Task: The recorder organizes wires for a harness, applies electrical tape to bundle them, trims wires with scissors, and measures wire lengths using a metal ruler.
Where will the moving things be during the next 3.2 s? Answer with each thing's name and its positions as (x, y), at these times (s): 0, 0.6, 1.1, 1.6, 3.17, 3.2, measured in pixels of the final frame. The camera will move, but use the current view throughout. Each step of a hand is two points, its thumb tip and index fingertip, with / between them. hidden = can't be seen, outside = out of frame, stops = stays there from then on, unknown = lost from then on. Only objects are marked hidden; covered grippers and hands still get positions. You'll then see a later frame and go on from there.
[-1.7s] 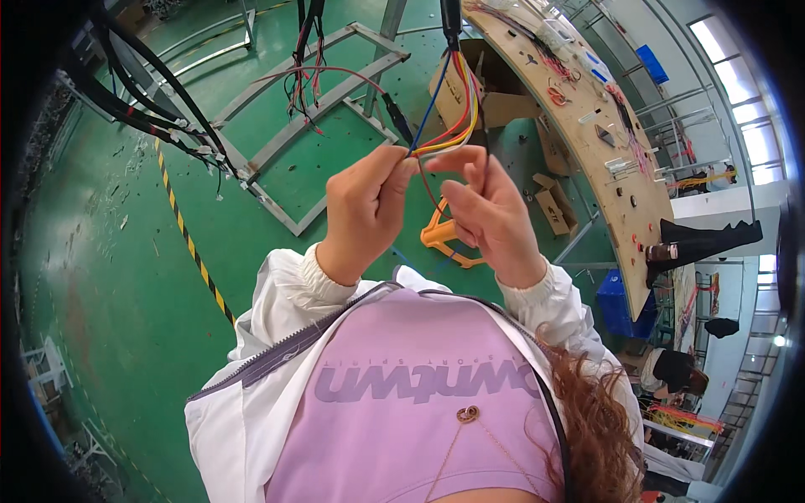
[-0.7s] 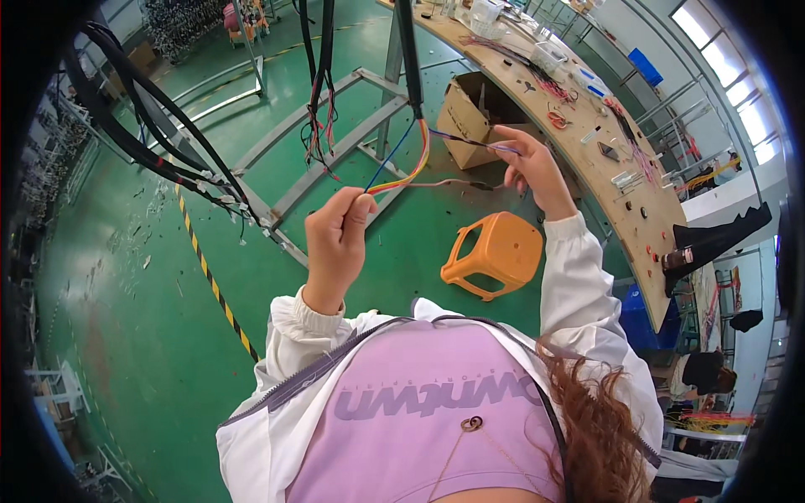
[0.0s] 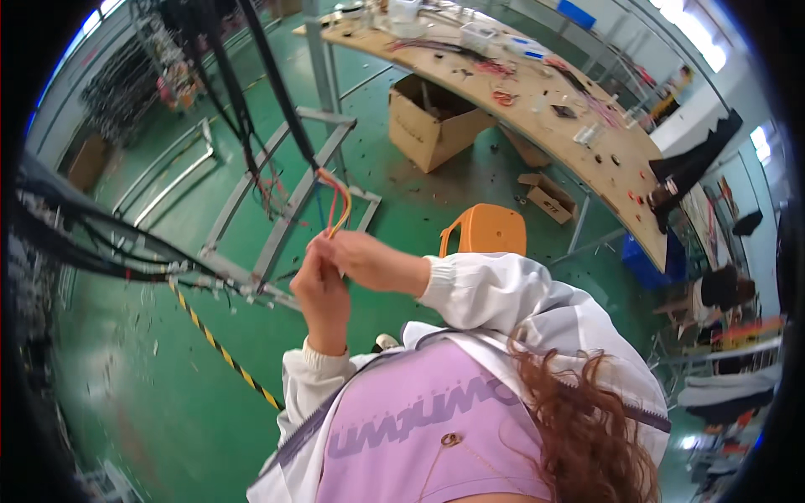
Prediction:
black-sleeved harness with multicolored wires: (340, 216) (369, 133) (385, 62) (342, 48) (285, 35) (289, 31)
metal ruler: hidden hidden (446, 33) (446, 33) (470, 39) (469, 42)
left hand: (325, 250)/(330, 243) (358, 196)/(355, 179) (389, 99)/(388, 104) (359, 76)/(358, 82) (293, 43)/(302, 47) (299, 40)/(308, 44)
right hand: (318, 245)/(325, 260) (365, 127)/(370, 171) (390, 52)/(387, 72) (360, 32)/(363, 52) (488, 33)/(483, 36) (486, 38)/(483, 42)

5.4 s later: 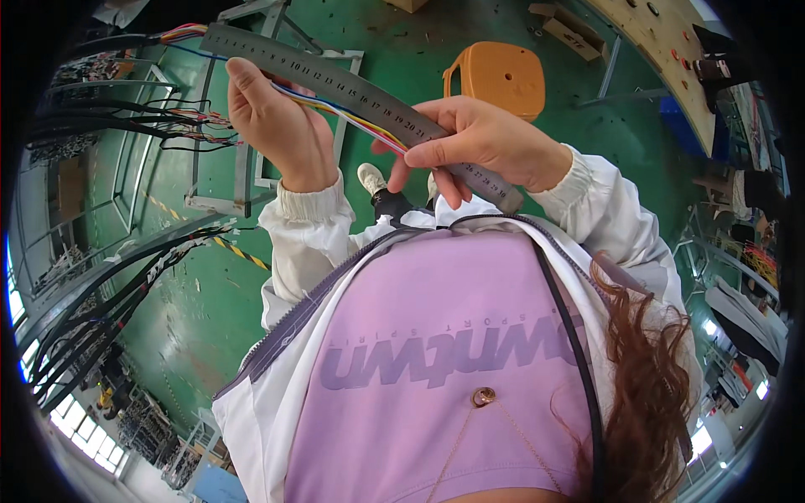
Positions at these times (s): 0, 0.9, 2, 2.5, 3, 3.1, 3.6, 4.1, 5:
black-sleeved harness with multicolored wires: (292, 93) (280, 107) (305, 81) (291, 78) (286, 71) (286, 70) (284, 82) (292, 79) (288, 71)
metal ruler: (371, 103) (377, 108) (352, 79) (356, 83) (354, 78) (357, 77) (369, 83) (416, 99) (430, 79)
left hand: (231, 60)/(273, 75) (221, 88)/(266, 87) (273, 75)/(295, 63) (255, 61)/(269, 57) (240, 56)/(255, 44) (238, 56)/(254, 44) (228, 56)/(244, 58) (210, 30)/(223, 44) (206, 47)/(231, 35)
right hand: (416, 158)/(390, 151) (422, 172)/(417, 175) (450, 152)/(455, 164) (454, 150)/(460, 164) (457, 146)/(462, 160) (457, 146)/(462, 160) (448, 157)/(454, 172) (448, 162)/(444, 177) (452, 131)/(440, 157)

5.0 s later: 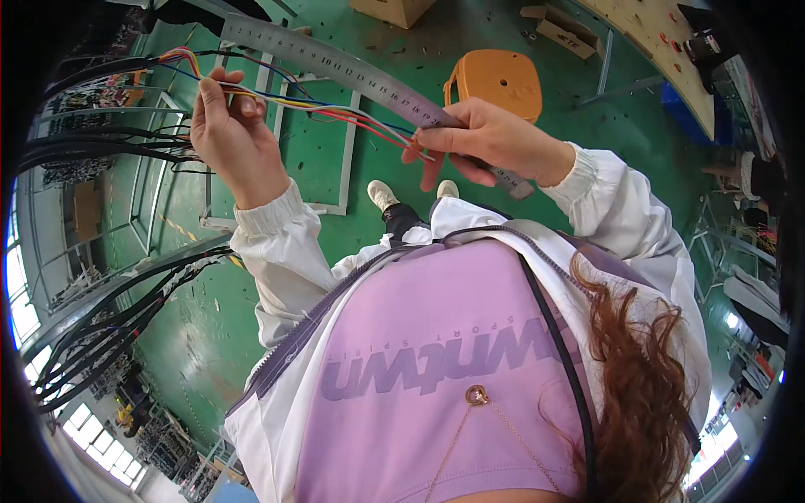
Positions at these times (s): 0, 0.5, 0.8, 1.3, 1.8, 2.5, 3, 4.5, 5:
black-sleeved harness with multicolored wires: (270, 99) (270, 81) (259, 95) (230, 112) (256, 106) (257, 113) (261, 132) (217, 123) (236, 130)
metal ruler: (390, 92) (364, 42) (387, 52) outside (400, 30) (375, 73) (370, 72) (356, 98) (357, 92)
left hand: (200, 82)/(221, 70) (208, 75)/(231, 63) (204, 76)/(228, 72) (215, 93)/(237, 99) (230, 90)/(256, 76) (211, 89)/(229, 90) (208, 107)/(230, 101) (172, 106)/(194, 99) (167, 95)/(191, 91)
right hand: (425, 138)/(420, 164) (446, 116)/(440, 133) (438, 113)/(432, 131) (455, 66)/(430, 82) (436, 115)/(431, 131) (416, 151)/(408, 156) (406, 152)/(410, 159) (400, 168)/(406, 175) (405, 167)/(400, 164)

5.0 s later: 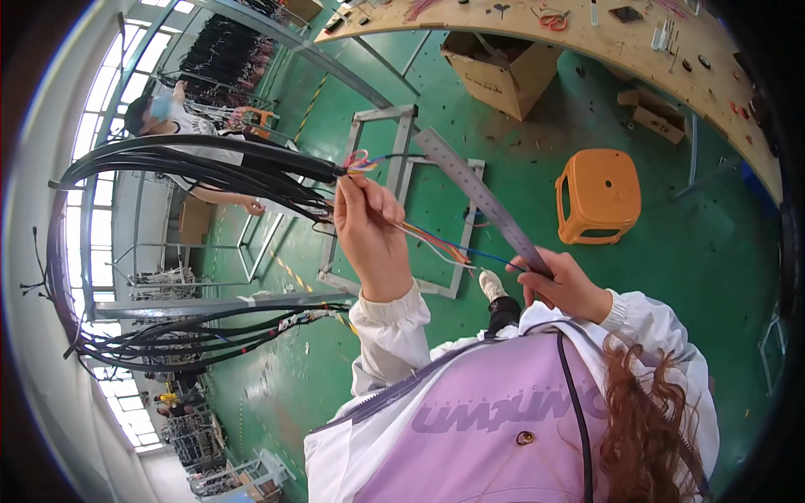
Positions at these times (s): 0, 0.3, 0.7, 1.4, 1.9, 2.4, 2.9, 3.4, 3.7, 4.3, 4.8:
black-sleeved harness with multicolored wires: (396, 224) (393, 211) (406, 207) (424, 221) (428, 226) (422, 231) (428, 233) (421, 238) (427, 236) (420, 244) (416, 243)
metal ruler: (491, 206) (474, 212) (502, 205) (492, 226) (489, 231) (498, 248) (503, 257) (505, 232) (521, 237) (506, 241) (495, 206)
left hand: (340, 178)/(362, 183) (325, 161)/(345, 149) (339, 156)/(354, 165) (333, 161)/(365, 173) (349, 163)/(368, 176) (344, 195)/(367, 177) (385, 202)/(407, 214) (394, 208)/(408, 221) (416, 215)/(427, 223) (465, 248)/(469, 248) (490, 270)/(487, 274)
right hand: (522, 276)/(518, 272) (521, 272)/(523, 276) (542, 251)/(536, 264) (530, 229)/(529, 268) (468, 263)/(457, 242) (475, 267)/(475, 286) (477, 275)/(473, 292) (509, 263)/(497, 273) (505, 277)/(504, 276) (503, 281)/(508, 278) (478, 236)/(473, 237)

